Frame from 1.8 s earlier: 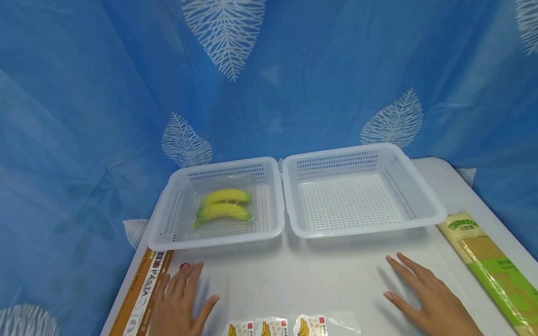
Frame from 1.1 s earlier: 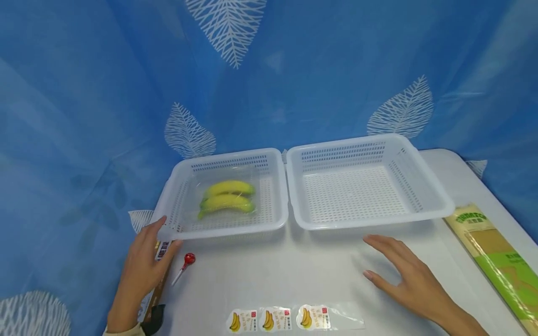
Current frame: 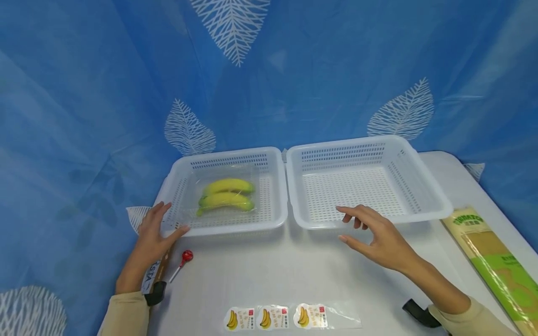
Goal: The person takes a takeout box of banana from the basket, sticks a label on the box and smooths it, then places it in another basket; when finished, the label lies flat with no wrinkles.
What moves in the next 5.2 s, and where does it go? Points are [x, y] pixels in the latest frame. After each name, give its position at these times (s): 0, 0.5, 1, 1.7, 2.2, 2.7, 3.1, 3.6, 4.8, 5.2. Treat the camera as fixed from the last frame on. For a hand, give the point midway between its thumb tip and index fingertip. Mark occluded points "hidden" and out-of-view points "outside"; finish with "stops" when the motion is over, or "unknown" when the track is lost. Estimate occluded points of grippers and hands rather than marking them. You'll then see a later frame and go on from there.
clear takeout box of bananas: [225, 196] [225, 196] [225, 196] [225, 196] [225, 196] [225, 196] [225, 196] [224, 195] [228, 189] [232, 183]
right hand: [342, 225] [323, 202] [289, 176] [265, 174] [254, 174] [248, 176] [246, 175] [243, 178] [249, 169] [257, 160]

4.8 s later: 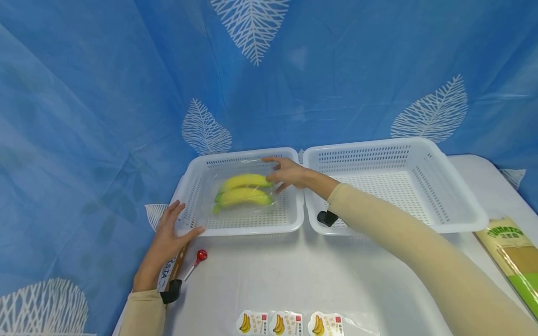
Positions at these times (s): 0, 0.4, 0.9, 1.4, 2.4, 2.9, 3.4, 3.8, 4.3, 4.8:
clear takeout box of bananas: [243, 189] [246, 183] [254, 183] [260, 188] [282, 217] [300, 236] [313, 269] [320, 287] [323, 298] [327, 286]
right hand: [265, 170] [273, 161] [285, 162] [296, 165] [326, 193] [344, 212] [361, 241] [366, 263] [369, 274] [368, 266]

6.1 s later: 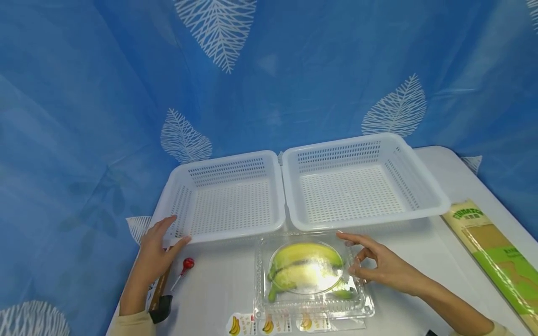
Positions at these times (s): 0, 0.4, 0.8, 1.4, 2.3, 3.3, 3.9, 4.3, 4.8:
backing strip of banana labels: [293, 323] [293, 323] [293, 323] [292, 322] [281, 326] [280, 329] [282, 313] [285, 311] [295, 299]
banana label sticker: [314, 322] [314, 322] [314, 322] [312, 321] [300, 328] [304, 333] [300, 324] [302, 324] [310, 316]
left hand: [183, 230] [213, 256] [247, 294] [256, 317] [247, 321] [250, 320] [251, 290] [253, 292] [263, 279]
right hand: [347, 253] [347, 252] [346, 253] [346, 253] [349, 255] [352, 256] [353, 259] [352, 265] [342, 282]

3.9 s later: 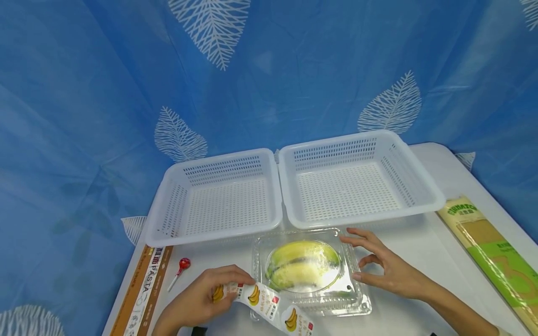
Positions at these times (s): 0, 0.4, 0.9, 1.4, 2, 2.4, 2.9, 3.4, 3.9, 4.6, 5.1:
backing strip of banana labels: [280, 313] [283, 311] [292, 299] [296, 295] [292, 292] [295, 279] [303, 245] [305, 237] [307, 234] stops
banana label sticker: [298, 323] [299, 323] [308, 314] [309, 312] [310, 310] [309, 298] [313, 261] [313, 249] stops
left hand: [249, 290] [251, 292] [260, 278] [265, 269] [264, 246] [263, 226] [256, 210] [288, 248] [301, 253] stops
right hand: [350, 257] [349, 263] [339, 280] [320, 289] [319, 298] [315, 293] [318, 257] [319, 242] stops

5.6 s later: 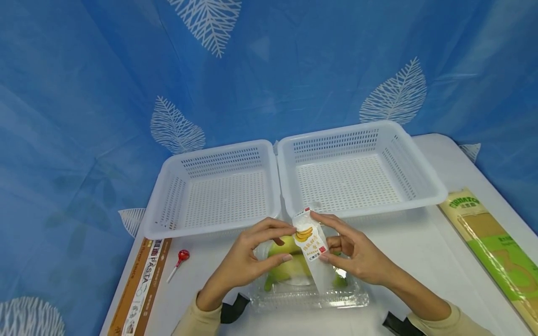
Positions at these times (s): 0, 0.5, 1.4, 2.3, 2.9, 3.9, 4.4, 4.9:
backing strip of banana labels: [310, 230] [319, 239] [325, 237] [328, 238] [328, 239] [326, 239] [327, 239] [327, 247]
banana label sticker: [311, 242] [297, 231] [295, 260] [304, 269] [302, 270] [299, 270] stops
left hand: [295, 245] [282, 238] [284, 262] [294, 274] [294, 279] [296, 282] [290, 271] [292, 264]
right hand: [320, 236] [323, 233] [331, 228] [334, 227] [334, 228] [333, 228] [333, 235] [330, 241]

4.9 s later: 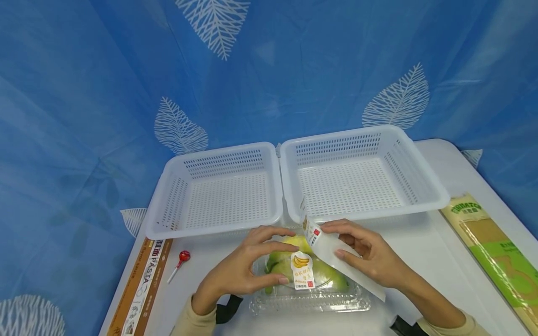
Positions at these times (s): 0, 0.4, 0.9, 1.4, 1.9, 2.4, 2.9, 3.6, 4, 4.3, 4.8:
backing strip of banana labels: [330, 249] [329, 268] [326, 273] [328, 276] [323, 291] [308, 292] [297, 316] [271, 328] [280, 325] [285, 324] [285, 324]
left hand: [295, 266] [298, 269] [291, 270] [286, 283] [271, 286] [254, 292] [241, 311] [234, 321] [241, 320] [238, 320] [234, 295]
right hand: [333, 243] [332, 262] [337, 268] [345, 271] [351, 275] [357, 266] [357, 258] [352, 263] [352, 263] [351, 263] [376, 237]

